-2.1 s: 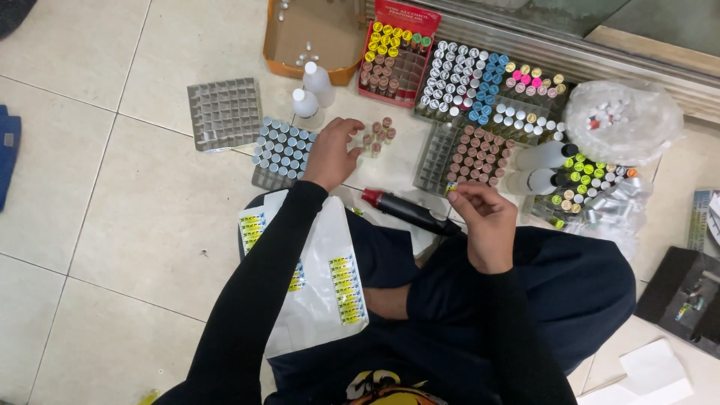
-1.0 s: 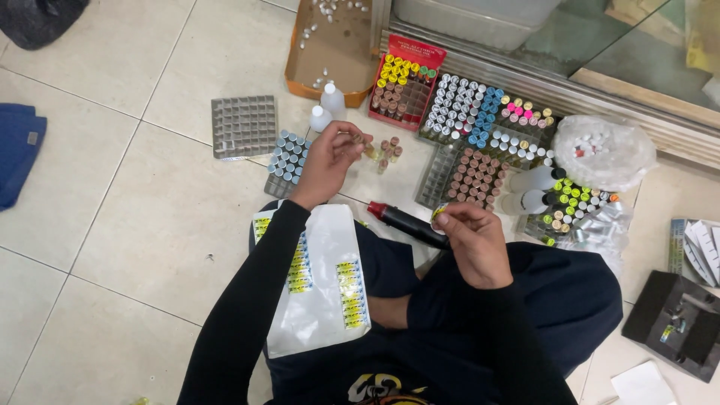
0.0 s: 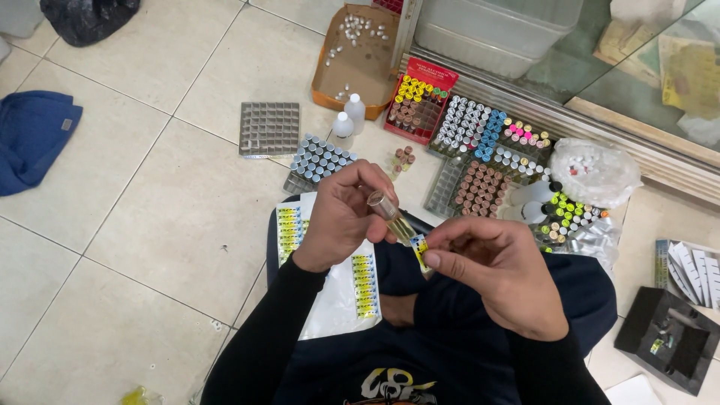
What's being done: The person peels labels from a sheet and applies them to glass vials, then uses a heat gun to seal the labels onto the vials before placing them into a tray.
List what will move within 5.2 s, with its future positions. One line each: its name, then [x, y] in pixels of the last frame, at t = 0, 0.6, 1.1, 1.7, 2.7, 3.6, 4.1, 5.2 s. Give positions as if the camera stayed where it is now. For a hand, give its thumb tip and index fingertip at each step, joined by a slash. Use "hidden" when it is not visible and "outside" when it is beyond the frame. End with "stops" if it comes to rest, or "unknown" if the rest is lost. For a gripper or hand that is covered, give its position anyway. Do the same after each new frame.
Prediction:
glass vial with rose-gold cap: [395, 220] [400, 236] [404, 236] [405, 238] [397, 238] [406, 227] [403, 224] [423, 235]
small yellow and blue label: [421, 252] [414, 250] [416, 251] [420, 254] [405, 251] [404, 232] [405, 245] hidden
left hand: [384, 234]/[384, 196] [391, 255]/[389, 213] [391, 259]/[392, 215] [395, 263]/[395, 217] [367, 243]/[400, 214] [410, 242]/[411, 213] [411, 226]/[413, 215] [425, 241]/[428, 225]
right hand: [426, 259]/[425, 246] [417, 250]/[416, 250] [418, 249]/[419, 250] [416, 250]/[422, 253] [415, 269]/[427, 260] [414, 259]/[413, 231] [408, 259]/[411, 230] [434, 229]/[427, 211]

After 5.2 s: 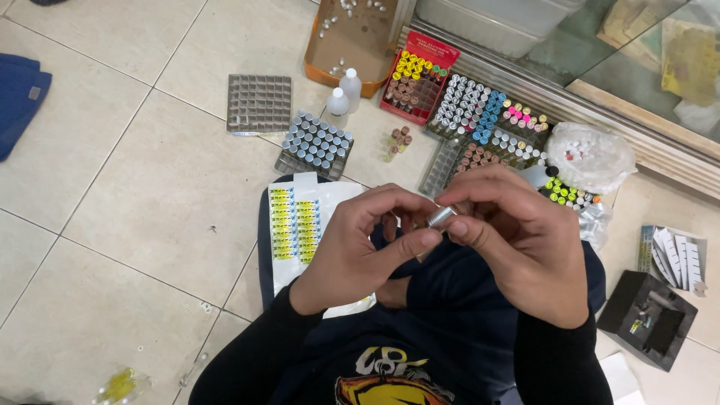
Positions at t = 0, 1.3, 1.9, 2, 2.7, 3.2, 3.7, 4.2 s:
glass vial with rose-gold cap: [434, 227] [458, 225] [452, 218] [451, 217] [449, 219] [405, 204] [347, 188] [328, 162]
small yellow and blue label: hidden [447, 237] [444, 234] [443, 231] [444, 241] [407, 220] [354, 200] [337, 174]
black heat gun with red nozzle: hidden [418, 201] [418, 201] [418, 201] [418, 201] [418, 201] [408, 209] [443, 182]
left hand: [437, 235]/[439, 217] [427, 247]/[457, 206] [435, 245]/[456, 208] [434, 242]/[455, 206] [438, 254]/[444, 218] [401, 233]/[404, 196] [347, 204]/[349, 177] [333, 178]/[326, 152]
right hand: [448, 222]/[440, 202] [467, 224]/[467, 194] [457, 216]/[447, 174] [461, 208]/[448, 169] [439, 219]/[437, 178] [451, 161]/[439, 157] [401, 224]/[406, 199] [433, 196]/[441, 173]

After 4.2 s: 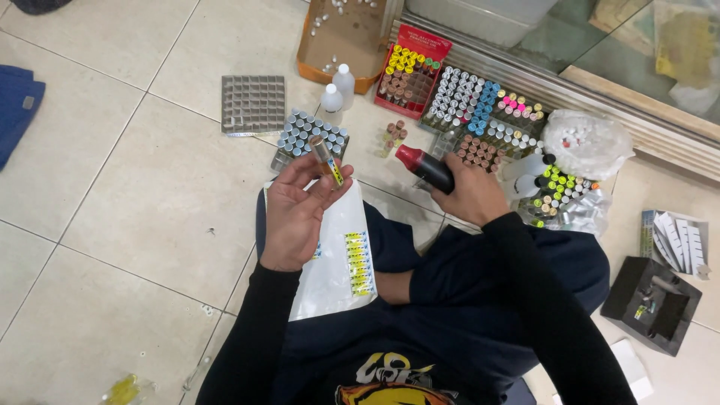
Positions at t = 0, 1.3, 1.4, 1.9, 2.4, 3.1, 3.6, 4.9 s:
glass vial with rose-gold cap: [327, 162] [375, 167] [375, 167] [376, 168] [377, 171] [377, 172] [378, 175] [377, 180]
black heat gun with red nozzle: [442, 177] [515, 250] [517, 253] [517, 252] [533, 256] [567, 256] [541, 256] [573, 267]
left hand: [333, 178]/[325, 152] [378, 189]/[368, 154] [377, 189]/[367, 154] [378, 191]/[370, 157] [381, 191]/[371, 157] [381, 192]/[374, 157] [379, 195]/[372, 162] [379, 197]/[373, 164]
right hand: [432, 193]/[440, 170] [477, 211]/[478, 187] [478, 214]/[477, 185] [481, 220]/[475, 188] [485, 219]/[475, 194] [488, 223]/[487, 179] [484, 229]/[484, 190] [490, 227]/[496, 175]

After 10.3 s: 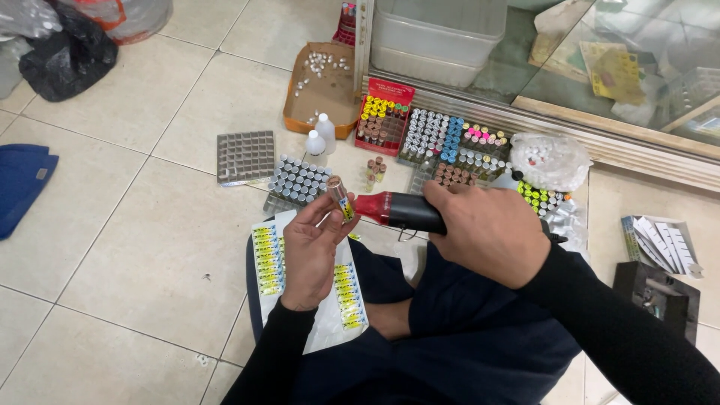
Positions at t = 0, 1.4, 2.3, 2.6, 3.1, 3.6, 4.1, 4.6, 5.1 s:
black heat gun with red nozzle: [429, 215] [432, 213] [433, 215] [427, 230] [433, 228] [430, 229] [431, 222] [435, 216] [434, 217]
right hand: [441, 237]/[435, 207] [441, 236]/[439, 207] [442, 234]/[438, 209] [440, 247]/[434, 227] [446, 242]/[440, 223] [443, 247]/[436, 222] [442, 241]/[438, 216] stops

